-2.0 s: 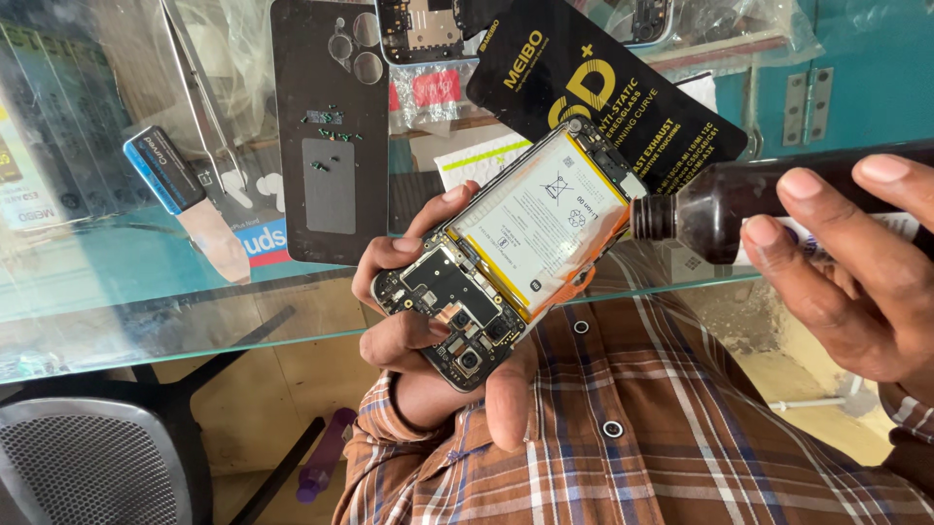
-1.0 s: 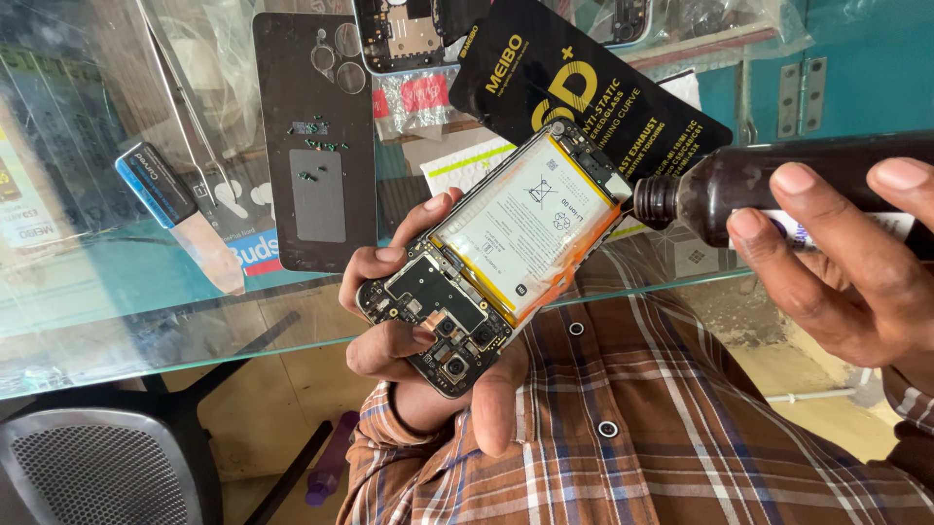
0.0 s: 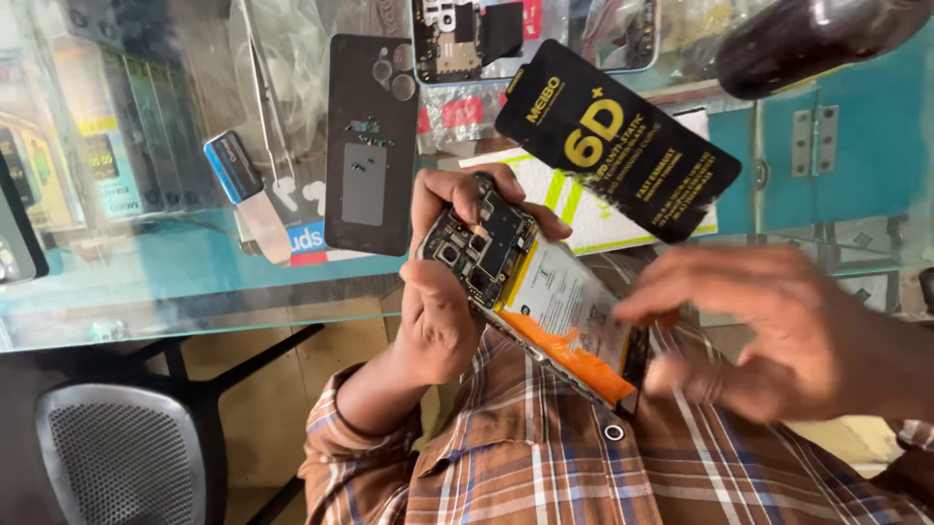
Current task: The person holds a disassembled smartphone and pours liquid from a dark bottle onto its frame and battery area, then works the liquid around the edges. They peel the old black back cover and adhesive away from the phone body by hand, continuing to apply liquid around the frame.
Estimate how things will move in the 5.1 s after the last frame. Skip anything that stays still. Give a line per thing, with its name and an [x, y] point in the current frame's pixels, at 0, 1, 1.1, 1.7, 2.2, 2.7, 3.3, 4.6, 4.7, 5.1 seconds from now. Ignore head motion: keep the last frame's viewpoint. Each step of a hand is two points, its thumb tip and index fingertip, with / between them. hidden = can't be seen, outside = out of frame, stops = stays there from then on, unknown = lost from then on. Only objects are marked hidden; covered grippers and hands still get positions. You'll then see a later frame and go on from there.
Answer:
disassembled smartphone with orange battery tab: [534, 292] [585, 342] [594, 344] [601, 339] [602, 335] [605, 338] [606, 335] [564, 349] [562, 329] [606, 226]
left hand: [416, 288]/[475, 226] [620, 299]/[590, 260] [624, 305]/[600, 261] [619, 298]/[621, 255] [617, 289]/[615, 246] [609, 351]/[628, 227] [615, 284]/[605, 247] [651, 263]/[662, 176] [604, 236]/[639, 172] [544, 287]/[553, 262]
right hand: [660, 380]/[647, 319] [595, 419]/[647, 416] [597, 412]/[653, 418] [602, 393]/[644, 407] [605, 391]/[652, 408] [612, 400]/[643, 408] [607, 379]/[641, 411] [671, 311]/[663, 253] [669, 303]/[669, 259] [713, 274]/[731, 244]

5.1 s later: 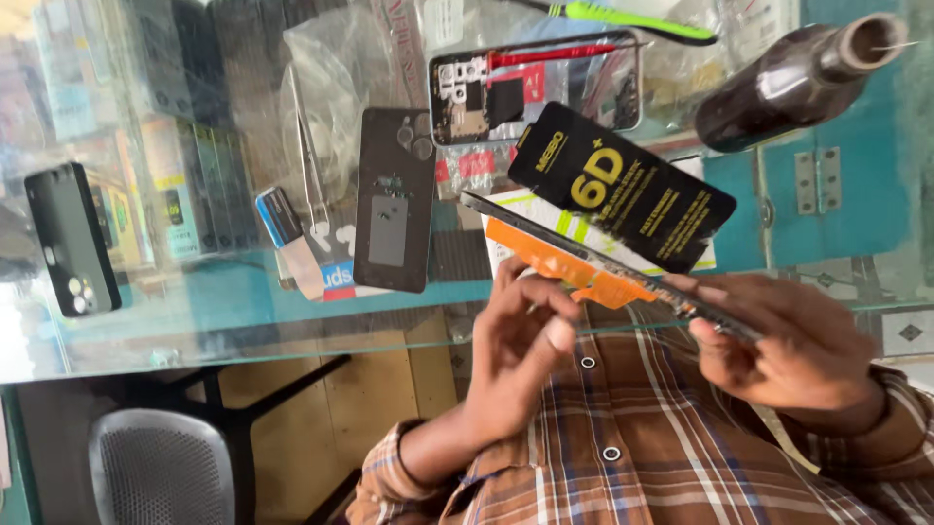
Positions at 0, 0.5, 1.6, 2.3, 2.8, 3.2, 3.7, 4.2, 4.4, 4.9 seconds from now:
disassembled smartphone with orange battery tab: [606, 268] [560, 271] [494, 246] [495, 241] [547, 203] [532, 206] [503, 218] [502, 215] [502, 214] [510, 204]
black MEIBO 6D+ plastic card: [622, 187] [622, 187] [622, 187] [622, 187] [622, 187] [622, 187] [624, 181] [618, 179] [631, 187] [721, 295]
left hand: [546, 325]/[555, 302] [542, 273]/[559, 252] [495, 248]/[495, 231] [512, 245]/[508, 239] [551, 208]/[555, 200] [548, 215]/[550, 209] [497, 222]/[491, 201] [496, 214]/[493, 194] [496, 213]/[495, 194] [519, 203]/[514, 199]
right hand: [709, 313]/[721, 285] [645, 356]/[650, 311] [580, 313]/[572, 263] [602, 289]/[576, 248] [638, 247]/[627, 219] [624, 241]/[615, 218] [651, 242]/[682, 174] [638, 271]/[672, 182] [653, 273]/[706, 163] [662, 288]/[677, 255]

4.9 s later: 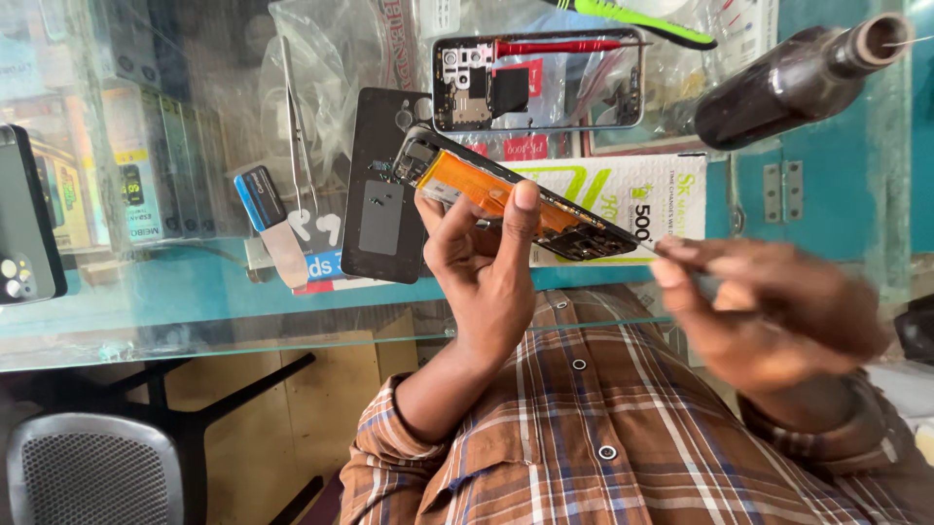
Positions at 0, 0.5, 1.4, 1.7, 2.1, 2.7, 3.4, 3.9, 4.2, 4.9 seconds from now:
disassembled smartphone with orange battery tab: [515, 197] [514, 210] [514, 228] [516, 231] [514, 232] [512, 232] [516, 231] [513, 217] [517, 206] [513, 220]
black MEIBO 6D+ plastic card: [744, 289] [574, 405] [581, 414] [590, 408] [586, 404] [597, 394] [678, 408] [729, 375] [798, 370] [628, 408]
left hand: [525, 197]/[518, 193] [544, 216]/[538, 223] [541, 231]/[526, 236] [543, 235]/[515, 233] [551, 233]/[535, 236] [552, 235]/[539, 238] [557, 234]/[543, 234] [557, 219]/[541, 215] [564, 218]/[555, 224] [559, 227]/[543, 236]
right hand: [672, 285]/[694, 251] [599, 305]/[589, 283] [598, 308]/[593, 280] [597, 307]/[592, 281] [582, 298]/[588, 282] [586, 299]/[590, 281] [618, 298]/[619, 272] [617, 289]/[617, 257] [611, 272]/[648, 265] [607, 300]/[615, 285]

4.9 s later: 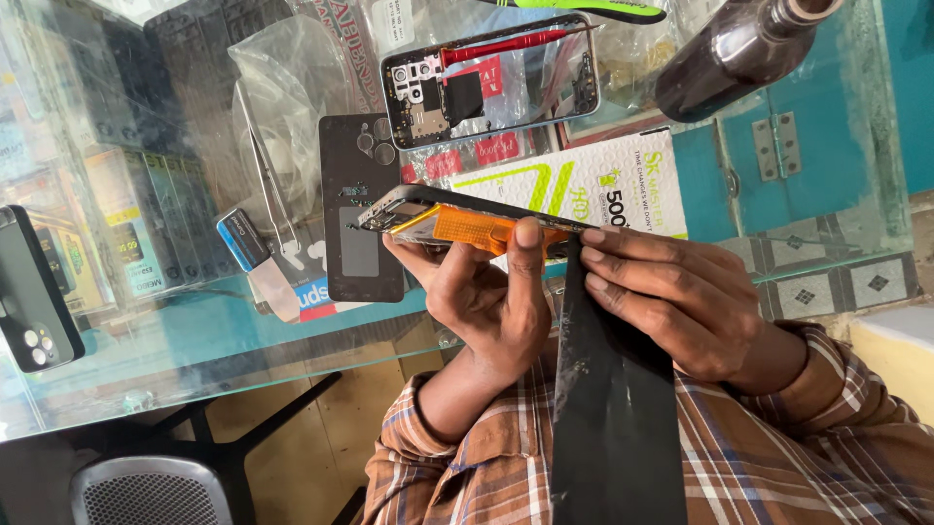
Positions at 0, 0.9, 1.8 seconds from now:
black MEIBO 6D+ plastic card: [616, 401] [605, 401] [569, 398]

